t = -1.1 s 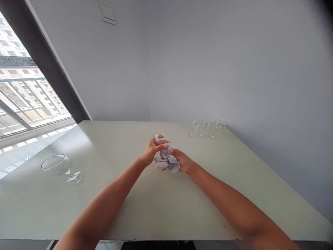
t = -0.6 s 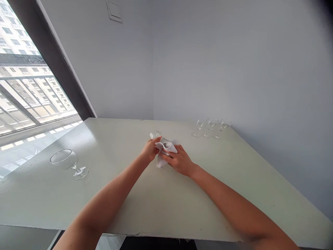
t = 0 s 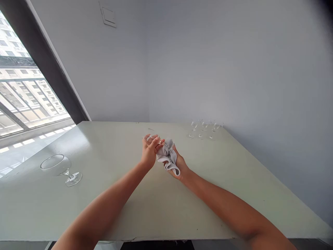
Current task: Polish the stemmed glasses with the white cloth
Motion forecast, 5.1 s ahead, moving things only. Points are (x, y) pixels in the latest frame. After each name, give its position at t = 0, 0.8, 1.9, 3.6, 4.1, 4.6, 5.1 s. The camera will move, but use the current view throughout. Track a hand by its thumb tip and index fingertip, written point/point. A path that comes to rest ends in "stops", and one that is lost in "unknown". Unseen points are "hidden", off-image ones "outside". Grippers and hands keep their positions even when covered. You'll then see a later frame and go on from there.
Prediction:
white cloth: (169, 156) (167, 177) (167, 177) (168, 171) (162, 156) (155, 163) (166, 158)
clear stemmed glass: (153, 140) (165, 144) (183, 130) (180, 128) stops
clear stemmed glass: (62, 169) (62, 169) (62, 169) (91, 161) (153, 143) (154, 152) (159, 150)
left hand: (158, 138)/(153, 135) (172, 152)/(161, 134) (157, 153)/(160, 148) (98, 159)/(97, 159) (144, 147)/(147, 146) (148, 153)/(152, 147) (155, 158)/(155, 154)
right hand: (172, 144)/(164, 147) (167, 154)/(166, 156) (183, 136)/(183, 134) (171, 154)/(172, 161) (162, 147)/(159, 141) (157, 157)/(152, 153) (166, 157)/(161, 153)

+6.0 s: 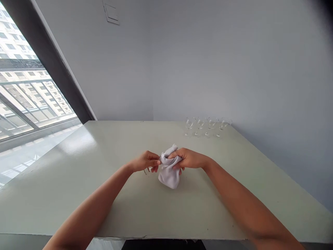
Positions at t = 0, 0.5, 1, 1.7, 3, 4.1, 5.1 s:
white cloth: (170, 167) (168, 160) (181, 138) (171, 151) (164, 151) (168, 160) (167, 178)
clear stemmed glass: (160, 162) (162, 156) (164, 149) (163, 146) (156, 152) (151, 142) (169, 140)
left hand: (160, 159)/(160, 164) (160, 160)/(158, 161) (158, 159)/(152, 162) (162, 155)/(158, 158) (156, 147)/(155, 149) (148, 141)/(149, 139) (162, 155)/(154, 139)
right hand: (173, 165)/(167, 160) (174, 165)/(166, 161) (183, 155)/(175, 145) (178, 136)/(172, 140) (164, 160)/(158, 155) (167, 150)/(166, 150) (168, 146)/(166, 145)

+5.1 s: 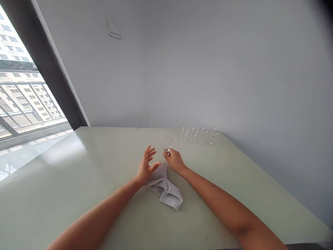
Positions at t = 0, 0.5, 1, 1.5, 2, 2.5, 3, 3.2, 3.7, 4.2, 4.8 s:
white cloth: (165, 187) (165, 187) (165, 187) (170, 177) (169, 166) (209, 159) (219, 187) (177, 187) (152, 149) (69, 156) (143, 188)
clear stemmed glass: (166, 147) (176, 137) stops
left hand: (160, 162)/(151, 146) (155, 161)/(155, 155) (154, 160)/(154, 155) (149, 155)/(148, 152) (149, 154)/(147, 151) (149, 154)/(148, 151) (153, 158)/(152, 153) (164, 167)/(163, 159) (157, 154)/(156, 146) (84, 153)/(75, 150) (146, 202)/(152, 180)
right hand: (165, 153)/(163, 152) (172, 140)/(172, 140) (173, 151)/(173, 155) (173, 165)/(172, 170) (172, 164)/(169, 165) (203, 163)/(201, 156) (212, 183)/(208, 176) (178, 175)/(175, 168) (187, 164)/(185, 164) (185, 165)/(182, 167) (188, 151)/(187, 151)

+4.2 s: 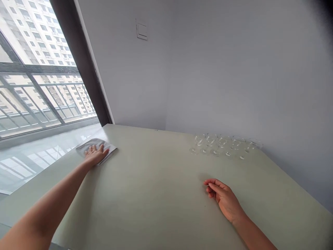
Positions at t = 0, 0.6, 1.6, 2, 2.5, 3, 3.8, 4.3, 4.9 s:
white cloth: (97, 150) (159, 196) (188, 212) stops
clear stemmed glass: (208, 144) (208, 144) (208, 144) (208, 144) (208, 144) (208, 144) (126, 144) (120, 142) (121, 142)
clear stemmed glass: (197, 143) (197, 143) (165, 134) (127, 133) stops
left hand: (108, 149)/(102, 145) (163, 215)/(170, 192) (166, 138)/(167, 136) (130, 136)/(130, 135) (133, 140)/(126, 136) (211, 149)/(205, 140) (132, 147)/(130, 146) (127, 144)/(124, 142) (142, 159)/(140, 157)
right hand: (209, 182)/(205, 183) (213, 165)/(212, 165) (215, 165)/(213, 165) (213, 165)/(212, 165) (214, 165)/(213, 165) (216, 164)/(214, 164) (213, 167)/(212, 166) (213, 166)/(212, 165) (205, 148)/(207, 147)

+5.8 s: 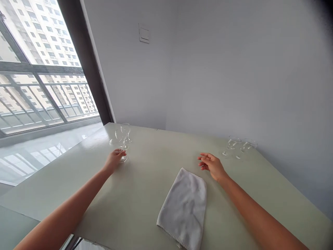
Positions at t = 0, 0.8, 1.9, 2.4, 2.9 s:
clear stemmed glass: (230, 146) (228, 148) (108, 162) (107, 158) (107, 158)
clear stemmed glass: (245, 149) (245, 149) (245, 149) (246, 150) (225, 145)
left hand: (127, 151)/(125, 153) (114, 156)/(110, 150) (116, 163)/(114, 161) (108, 166)/(103, 162) (127, 177)/(123, 177)
right hand: (201, 158)/(200, 155) (218, 149)/(222, 149) unknown

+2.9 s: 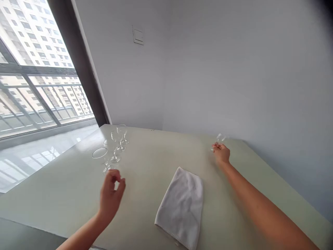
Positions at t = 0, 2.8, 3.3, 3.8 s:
white cloth: (182, 206) (254, 163) (226, 171) (158, 197)
clear stemmed glass: (219, 143) (88, 180) stops
right hand: (213, 145)/(212, 144) (245, 159)/(243, 157) (217, 168)/(216, 161) (149, 204)/(148, 186)

